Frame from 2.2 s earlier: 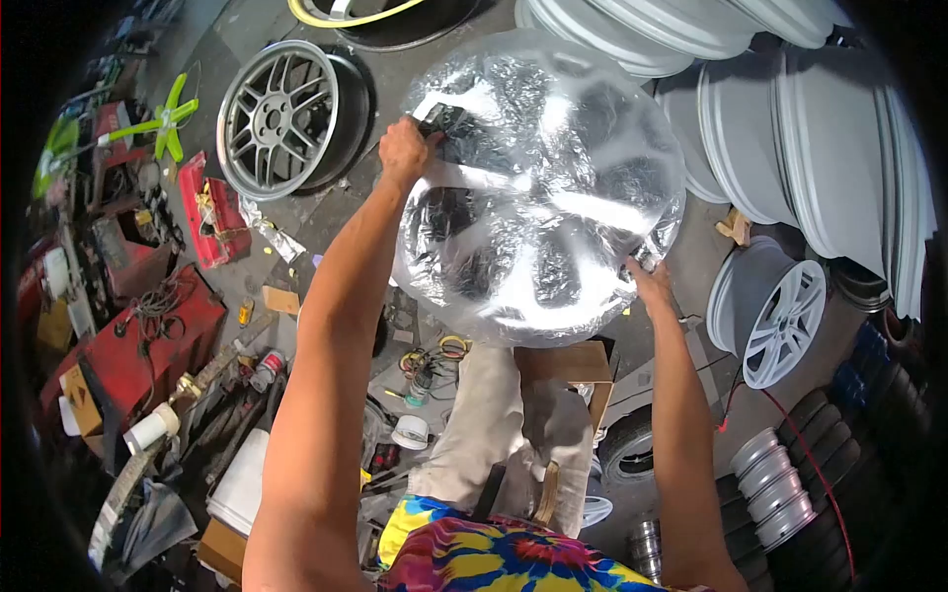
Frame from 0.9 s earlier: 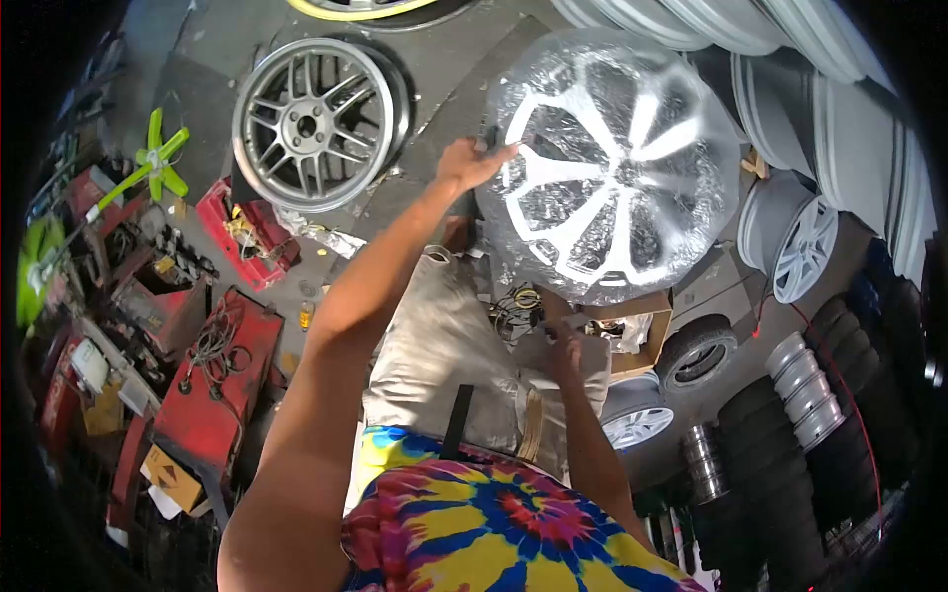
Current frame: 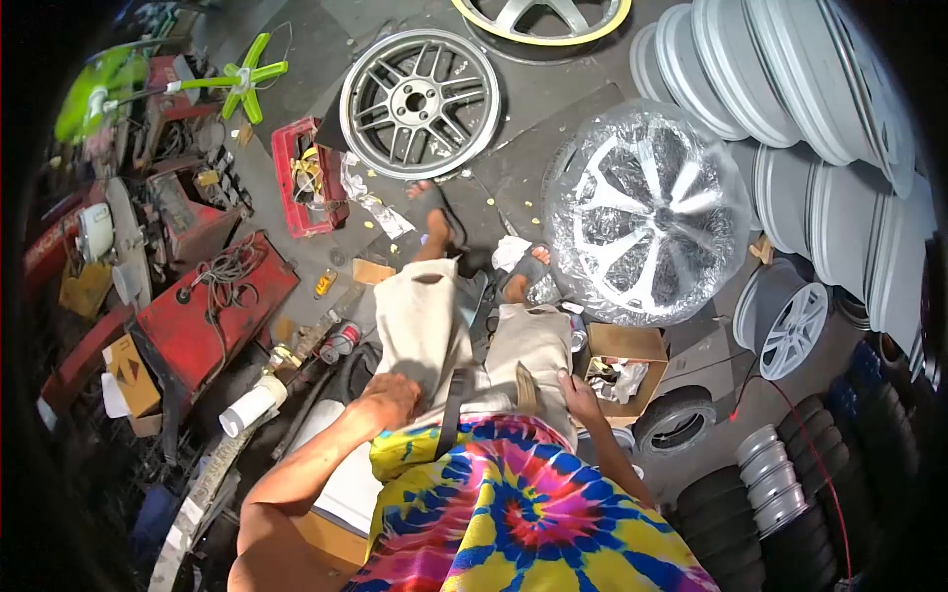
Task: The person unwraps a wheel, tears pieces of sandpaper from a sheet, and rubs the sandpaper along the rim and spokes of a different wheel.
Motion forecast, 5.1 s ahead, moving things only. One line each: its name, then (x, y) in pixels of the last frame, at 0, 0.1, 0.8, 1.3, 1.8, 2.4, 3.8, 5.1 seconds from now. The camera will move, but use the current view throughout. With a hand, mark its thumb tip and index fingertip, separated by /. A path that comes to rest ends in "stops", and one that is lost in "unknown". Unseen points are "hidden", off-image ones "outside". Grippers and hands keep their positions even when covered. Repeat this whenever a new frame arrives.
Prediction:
clear plastic wheel cover: (649, 215) (649, 215) (649, 215) (649, 215) (649, 215) (655, 219) (664, 226) (667, 190)
left hand: (408, 410)/(407, 403) (402, 426)/(398, 421) (322, 242)/(318, 238) (370, 156)/(371, 147) (403, 194)/(398, 186) (520, 306)/(519, 297) (618, 230)/(631, 227) (513, 245)/(527, 215)
right hand: (559, 376)/(566, 389) (558, 373)/(560, 385) (434, 260)/(441, 266) (478, 195)/(480, 201) (484, 249)/(490, 255) (607, 282)/(608, 272) (659, 350)/(662, 322) (580, 289)/(577, 281)

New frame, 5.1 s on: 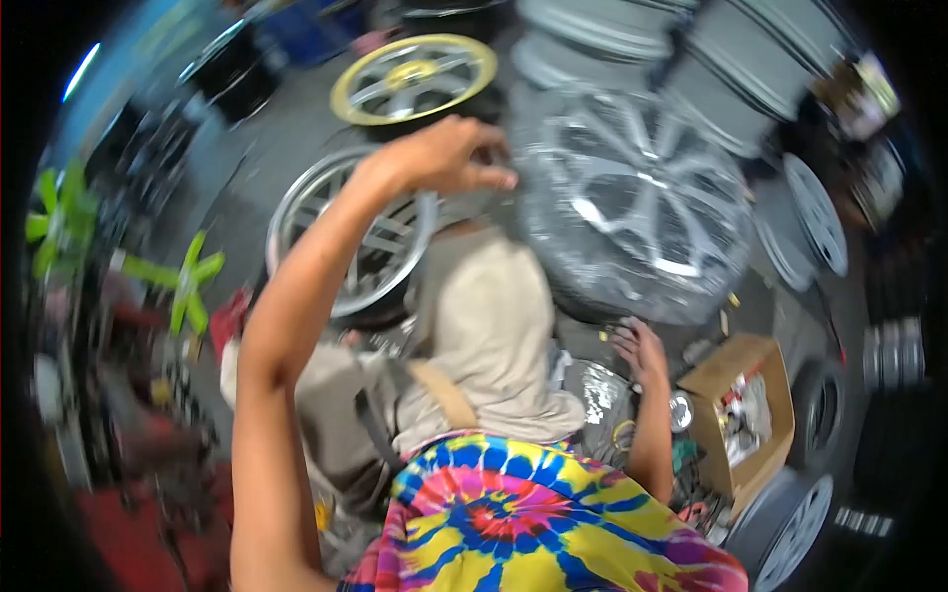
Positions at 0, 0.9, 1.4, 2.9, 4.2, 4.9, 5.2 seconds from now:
dark sandpaper sheet: hidden (271, 288) (213, 279) (291, 334) (222, 265) (317, 212) (308, 206)
left hand: (510, 190)/(503, 160) (258, 300)/(245, 301) (197, 317)/(193, 324) (219, 213)/(235, 228) (180, 236)/(197, 235) (238, 187)/(257, 194) (227, 186)/(246, 194)
right hand: (638, 316)/(627, 318) (420, 197)/(431, 191) (228, 211)/(234, 194) (275, 232)/(290, 239) (365, 184)/(372, 184) (330, 214)/(324, 213) (322, 197)/(332, 188)

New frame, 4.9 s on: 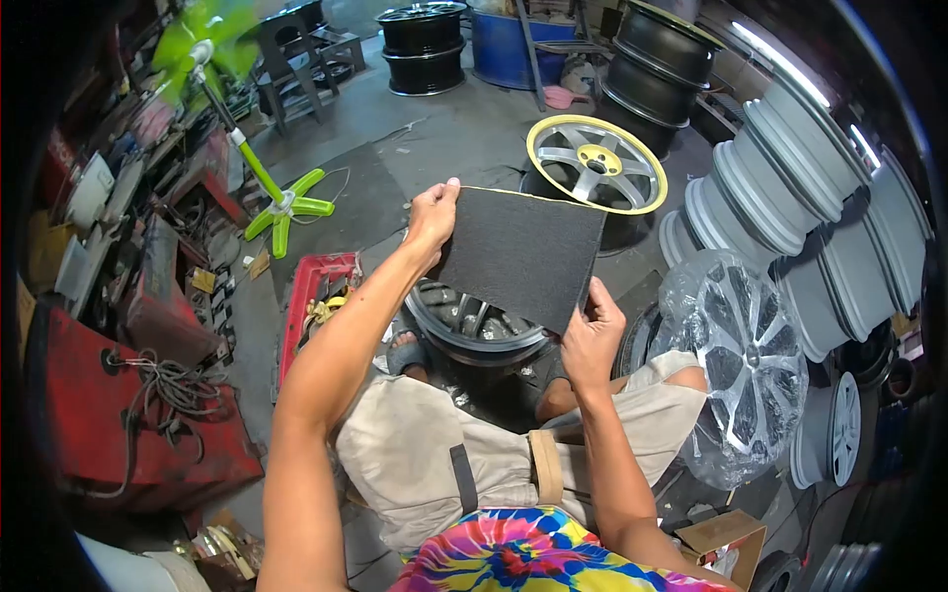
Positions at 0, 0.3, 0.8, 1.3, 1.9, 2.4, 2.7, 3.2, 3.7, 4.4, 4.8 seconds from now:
dark sandpaper sheet: (518, 258) (515, 247) (510, 271) (561, 242) (566, 250) (568, 340) (582, 331) (550, 301) (501, 398) (455, 269) (549, 258)
left hand: (454, 180)/(462, 196) (446, 171)/(453, 190) (512, 201)/(541, 215) (537, 236)/(537, 223) (547, 244)/(549, 232) (543, 326)/(533, 318) (546, 278)/(541, 270) (532, 229)/(535, 246) (554, 317)/(543, 334) (462, 200)/(461, 211) (498, 188)/(513, 205)
right hand: (569, 288)/(562, 282) (583, 275)/(574, 262) (533, 278)/(518, 274) (588, 261)/(586, 261) (616, 257)/(601, 271) (584, 304)/(605, 274) (618, 288)/(619, 293) (605, 303)/(611, 296) (555, 335)/(562, 351) (681, 295)/(678, 311) (641, 238)/(630, 259)

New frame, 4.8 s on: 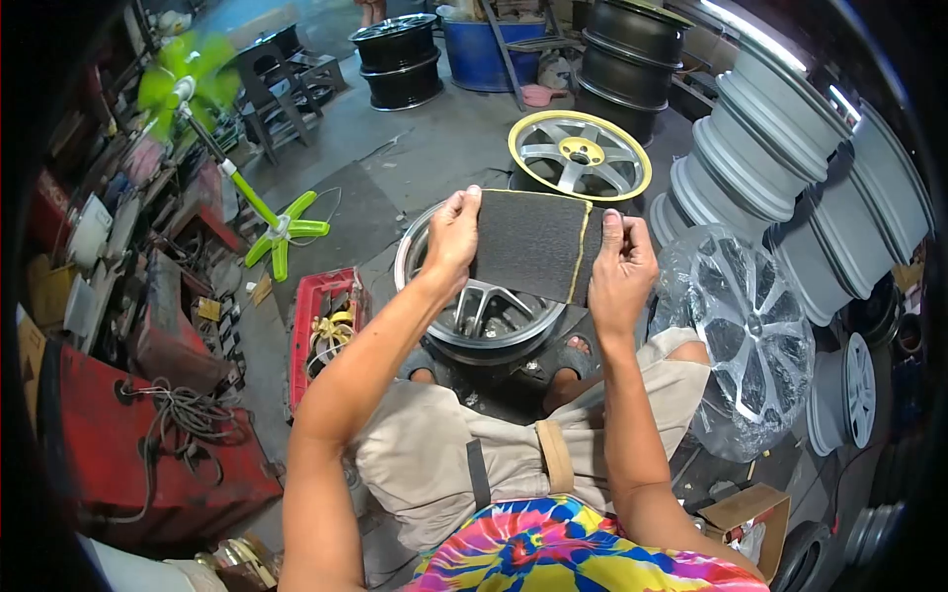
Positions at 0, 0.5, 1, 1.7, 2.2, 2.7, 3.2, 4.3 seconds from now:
dark sandpaper sheet: (530, 246) (523, 234) (519, 258) (542, 316) (552, 266) (508, 378) (515, 358) (486, 212)
left hand: (475, 187)/(492, 201) (463, 178)/(477, 196) (516, 210)/(541, 212) (536, 304)/(516, 302) (522, 230)/(530, 240) (540, 317)/(532, 331) (547, 294)/(545, 311) (432, 171)/(423, 173)
right hand: (614, 215)/(607, 237) (567, 226)/(559, 231) (541, 238)/(518, 227) (553, 281)/(558, 251) (597, 255)/(594, 252) (552, 325)/(554, 340) (554, 322)/(565, 321) (505, 218)/(531, 205)

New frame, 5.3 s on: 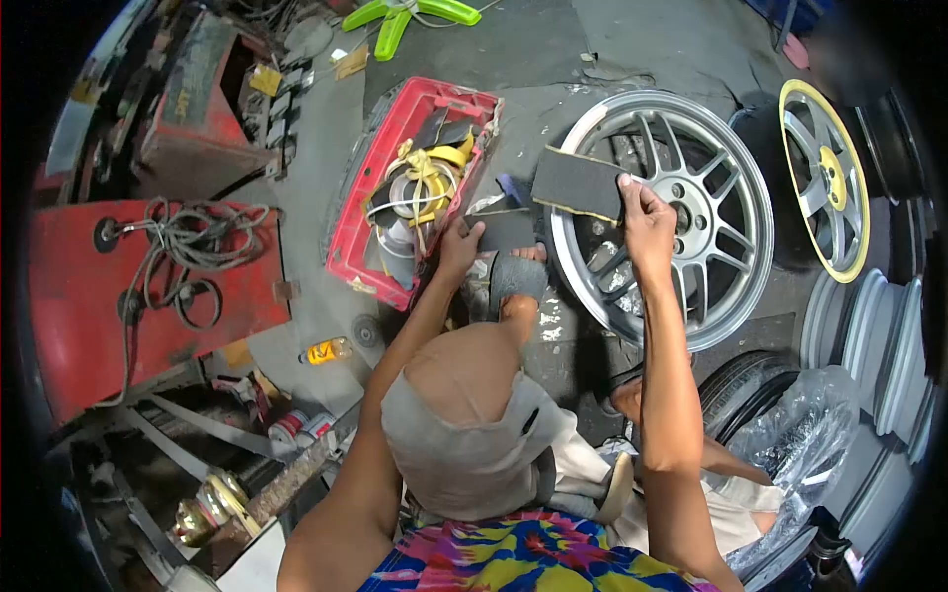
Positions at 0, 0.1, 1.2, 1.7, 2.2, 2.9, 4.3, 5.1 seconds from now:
dark sandpaper sheet: (502, 231) (497, 232) (449, 252) (436, 248) stops
small dark sandpaper piece: (579, 185) (577, 194) (487, 251) (450, 230) (713, 401) (826, 434) (629, 279) (569, 248)
left hand: (481, 222)/(477, 219) (476, 224)/(467, 217) (431, 258)/(425, 256) (406, 246)/(400, 238) (675, 420)/(706, 322) (795, 459)/(804, 378) (533, 207)/(542, 231) (499, 248)/(509, 271)
right hand: (622, 178)/(611, 191) (621, 185)/(610, 200) (483, 252)/(510, 245) (479, 232)/(491, 238) (720, 450)/(726, 406) (825, 462)/(833, 417) (642, 294)/(641, 274) (569, 269)/(578, 240)

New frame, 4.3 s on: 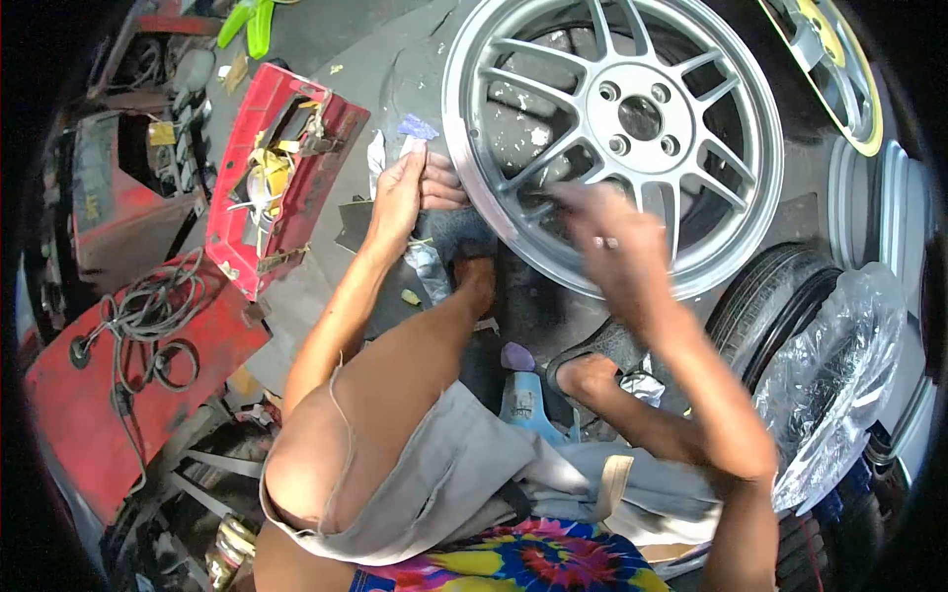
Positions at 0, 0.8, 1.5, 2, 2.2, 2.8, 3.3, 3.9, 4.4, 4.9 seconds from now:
small dark sandpaper piece: (560, 200) (473, 180) (463, 161) (466, 185) (456, 146) (495, 215) (462, 166) (465, 163) (510, 228) (495, 210)
left hand: (418, 145)/(448, 167) (410, 204)/(436, 224) (421, 216)/(441, 232) (424, 217)/(441, 234) (419, 215)/(437, 231) (406, 202)/(425, 219) (407, 198)/(424, 214) (397, 192)/(416, 208) (386, 183)/(406, 198) (390, 173)/(410, 188)
right hand: (586, 218)/(578, 187) (482, 207)/(481, 166) (477, 203)/(475, 169) (477, 216)/(477, 178) (463, 201)/(464, 156) (474, 236)/(478, 188) (465, 213)/(471, 171) (467, 220)/(471, 178) (502, 252)/(498, 213) (497, 237)/(492, 205)

